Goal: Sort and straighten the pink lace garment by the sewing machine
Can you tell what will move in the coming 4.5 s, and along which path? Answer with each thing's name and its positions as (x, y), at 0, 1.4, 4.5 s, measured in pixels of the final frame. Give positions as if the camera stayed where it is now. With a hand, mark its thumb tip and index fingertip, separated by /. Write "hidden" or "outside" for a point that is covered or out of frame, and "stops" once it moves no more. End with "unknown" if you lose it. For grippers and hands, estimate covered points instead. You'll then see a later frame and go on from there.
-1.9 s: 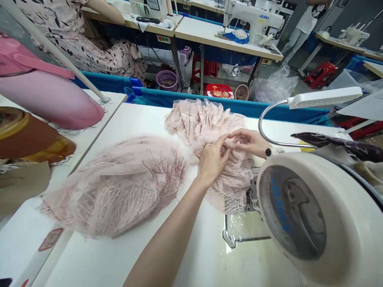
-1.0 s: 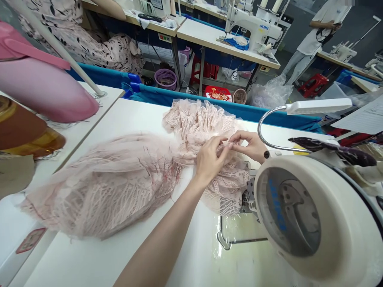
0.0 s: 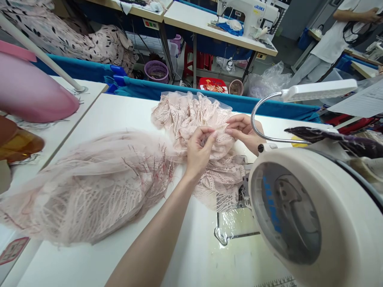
left hand: (219, 133)/(215, 133) (218, 133)/(215, 136) (219, 136)/(219, 142)

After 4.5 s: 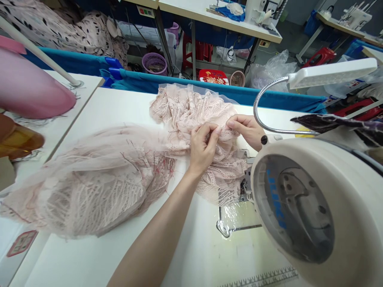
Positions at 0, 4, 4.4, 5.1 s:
left hand: (220, 129)/(219, 136) (218, 139)/(227, 130) (203, 135)/(210, 135) (217, 128)/(218, 134)

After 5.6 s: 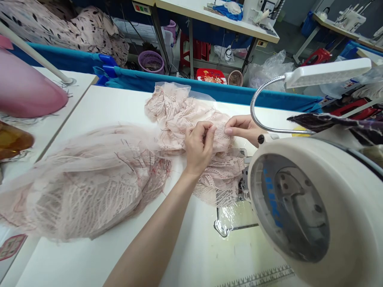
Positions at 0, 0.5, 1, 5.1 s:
left hand: (214, 127)/(215, 132) (215, 126)/(215, 131) (214, 127)/(215, 132) (214, 131)/(218, 115)
right hand: (225, 127)/(227, 132) (229, 126)/(229, 131) (233, 128)/(226, 130) unknown

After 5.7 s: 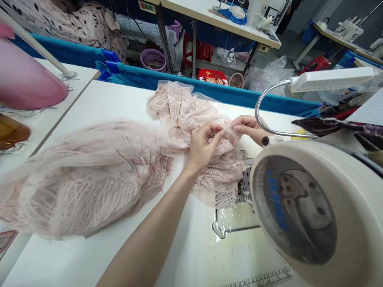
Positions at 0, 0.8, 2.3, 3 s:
left hand: (225, 132)/(224, 133) (227, 133)/(227, 141) stops

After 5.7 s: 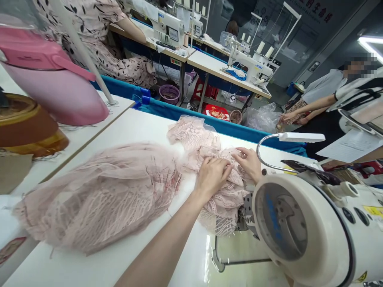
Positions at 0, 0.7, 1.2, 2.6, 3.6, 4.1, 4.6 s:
pink lace garment: (214, 166) (218, 164) (219, 167) (221, 166) (221, 169) stops
left hand: (232, 165)/(230, 167) (225, 161)/(228, 149) (231, 150)/(231, 150) (229, 148)/(229, 150) (227, 146)/(228, 147) stops

